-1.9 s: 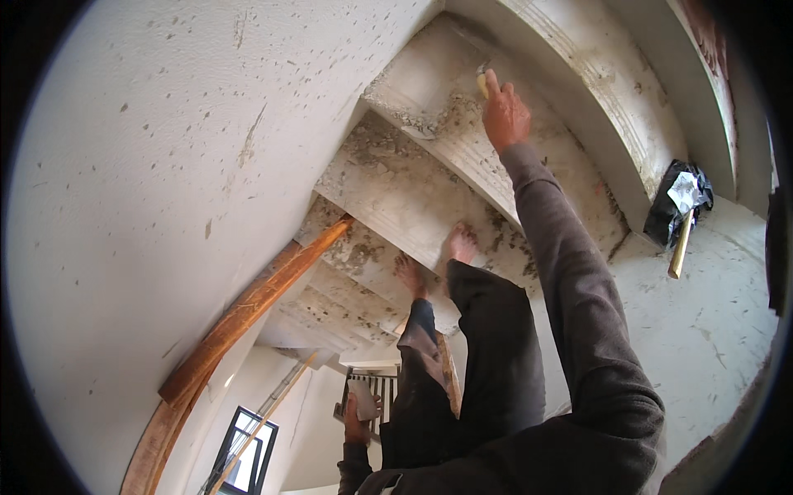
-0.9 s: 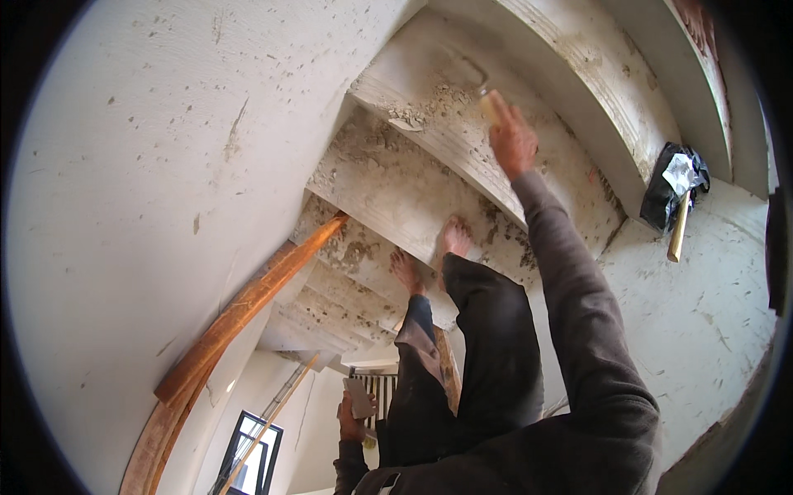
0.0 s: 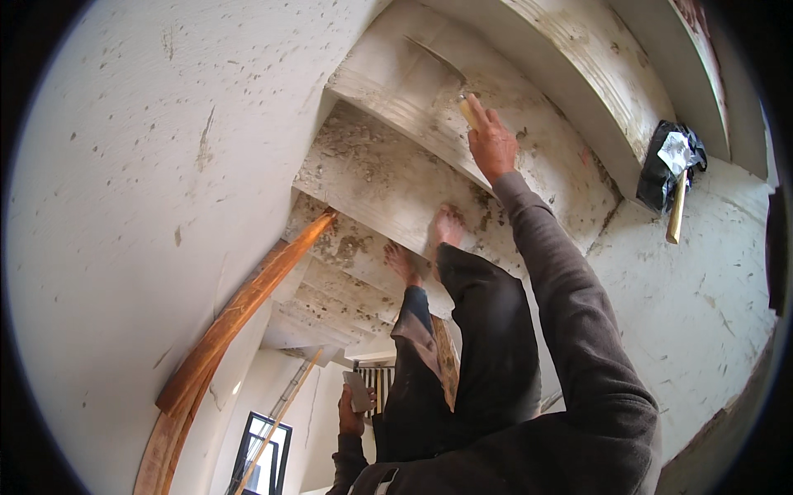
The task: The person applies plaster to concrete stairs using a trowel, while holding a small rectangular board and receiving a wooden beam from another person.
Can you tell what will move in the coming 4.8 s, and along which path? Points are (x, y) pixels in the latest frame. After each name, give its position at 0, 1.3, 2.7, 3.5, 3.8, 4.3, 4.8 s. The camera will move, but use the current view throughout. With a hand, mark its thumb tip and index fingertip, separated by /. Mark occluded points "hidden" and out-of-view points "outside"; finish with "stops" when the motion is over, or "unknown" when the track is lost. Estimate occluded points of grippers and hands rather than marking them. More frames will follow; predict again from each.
metal trowel with wooden handle: (451, 80) (426, 120) (500, 103) (513, 146) (486, 169) (557, 115) (525, 159)
right hand: (477, 134)/(470, 99) (473, 161)/(450, 130) (519, 152)/(515, 119) (527, 195)/(526, 165) (507, 214)/(503, 184) (576, 156)/(571, 133) (536, 210)/(534, 183)

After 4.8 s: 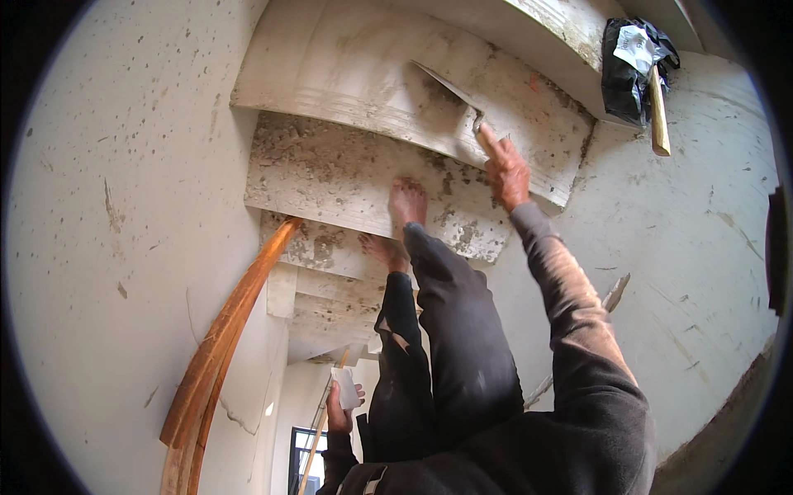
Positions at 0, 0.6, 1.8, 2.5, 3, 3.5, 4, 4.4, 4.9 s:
metal trowel with wooden handle: (466, 105) (495, 109) (497, 124) (440, 122) (445, 99) (511, 106) (508, 121) (540, 175) (566, 185)
small rectangular board: (346, 387) (341, 388) (339, 383) (339, 383) (331, 375) (320, 369) (322, 351) (321, 348) (309, 343)
left hand: (331, 384)/(349, 379) (325, 382)/(345, 379) (325, 378)/(342, 373) (324, 380)/(341, 372) (314, 372)/(334, 364) (305, 365)/(323, 358) (303, 351)/(325, 333) (300, 347)/(324, 331) (289, 342)/(311, 326)
right hand: (497, 158)/(483, 128) (502, 163)/(505, 131) (508, 176)/(508, 144) (466, 180)/(462, 145) (453, 148)/(448, 137) (508, 130)/(502, 127) (513, 151)/(504, 147) (527, 236)/(525, 222) (553, 237)/(562, 221)

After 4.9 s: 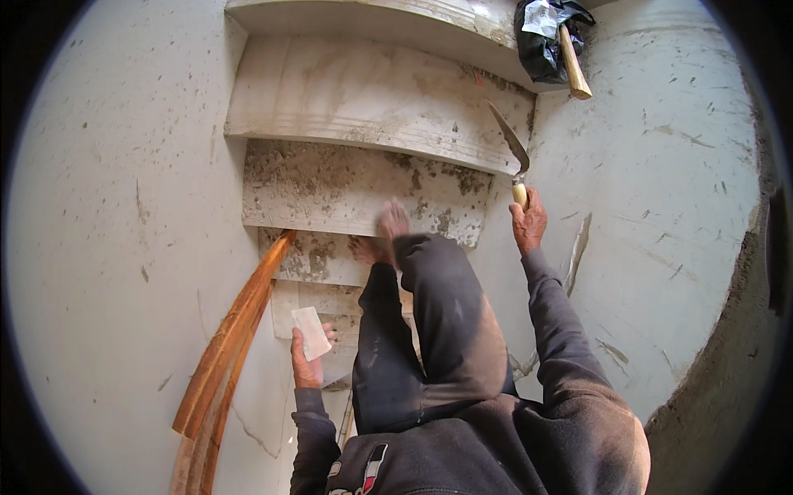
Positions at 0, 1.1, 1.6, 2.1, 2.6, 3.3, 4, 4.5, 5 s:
metal trowel with wooden handle: (517, 156) (499, 88) (502, 96) (478, 113) (471, 113) (455, 119) (399, 169) (497, 130) (519, 184)
small rectangular board: (311, 333) (376, 322) (377, 317) stops
left hand: (291, 331)/(312, 320) (353, 322)/(380, 304) stops
right hand: (516, 204)/(522, 188) (522, 113)/(521, 100) (516, 121)/(515, 107) (506, 138)/(501, 124) (496, 144)/(492, 131) (474, 151)/(475, 142) (435, 192)/(433, 178) (496, 175)/(497, 169) (486, 198)/(494, 194)

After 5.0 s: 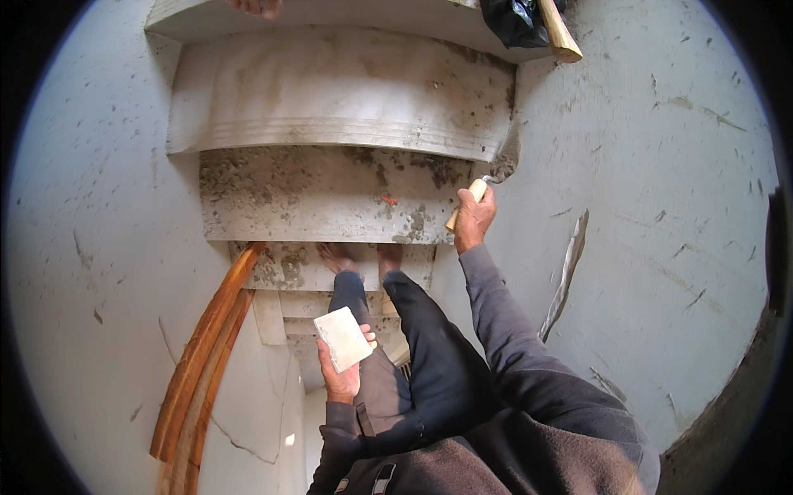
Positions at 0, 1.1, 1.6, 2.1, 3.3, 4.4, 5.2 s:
metal trowel with wooden handle: (498, 171) (507, 143) (504, 115) (507, 101) (515, 120) (507, 152) (486, 163)
right hand: (459, 191)/(469, 184) (470, 161)/(482, 160) (478, 138)/(488, 139) (486, 118)/(494, 122) (489, 144)/(500, 143) (480, 180)/(497, 170) (466, 200)/(482, 181)

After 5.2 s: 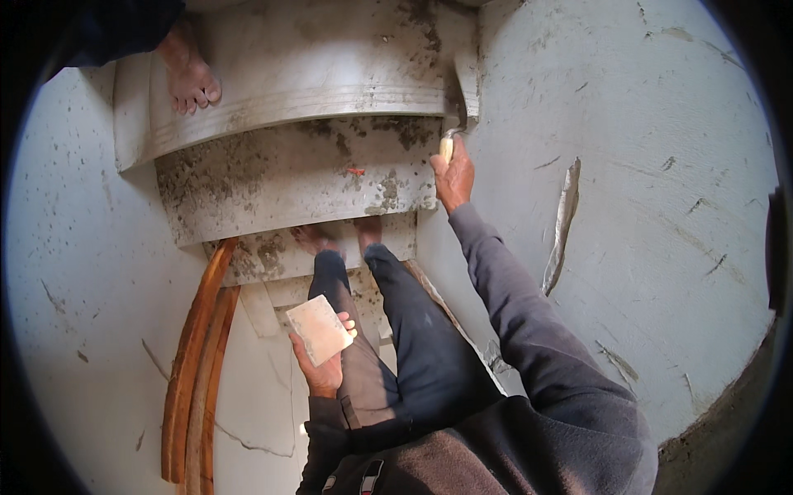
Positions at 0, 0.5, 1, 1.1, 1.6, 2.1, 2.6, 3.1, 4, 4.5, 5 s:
metal trowel with wooden handle: (456, 114) (469, 71) (451, 48) (461, 46) (457, 44) (444, 21) (395, 111) (443, 68) (424, 139) (466, 39) (433, 34)
right hand: (438, 157)/(454, 134) (450, 110)/(462, 93) (458, 91)/(463, 80) (461, 88)/(466, 77) (461, 83)/(463, 61) (461, 47)/(456, 28) (441, 133)/(428, 112) (460, 107)/(459, 92) (433, 185)/(436, 161) (463, 79)/(466, 67) (446, 78)/(446, 59)

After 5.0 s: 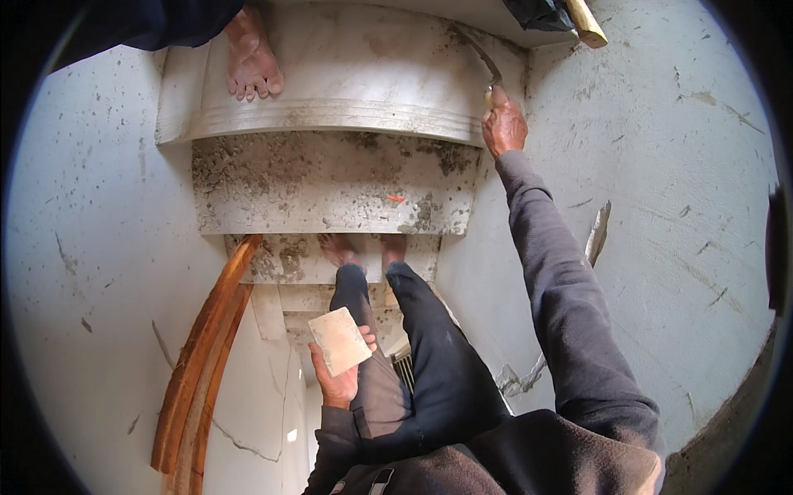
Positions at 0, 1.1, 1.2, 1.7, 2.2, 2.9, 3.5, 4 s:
metal trowel with wooden handle: (488, 68) (467, 73) (474, 60) (420, 189) (453, 247) (473, 217) (438, 206) (478, 220)
small rectangular board: hidden (341, 341) (341, 342) (341, 342) (283, 366) (285, 378) (318, 353) (317, 368)
right hand: (495, 112)/(497, 93) (497, 118)/(483, 90) (498, 105)/(488, 80) (457, 226)/(442, 201) (469, 286)/(469, 286) (468, 260)/(475, 246) (441, 245)/(447, 228) (460, 246)/(471, 237)

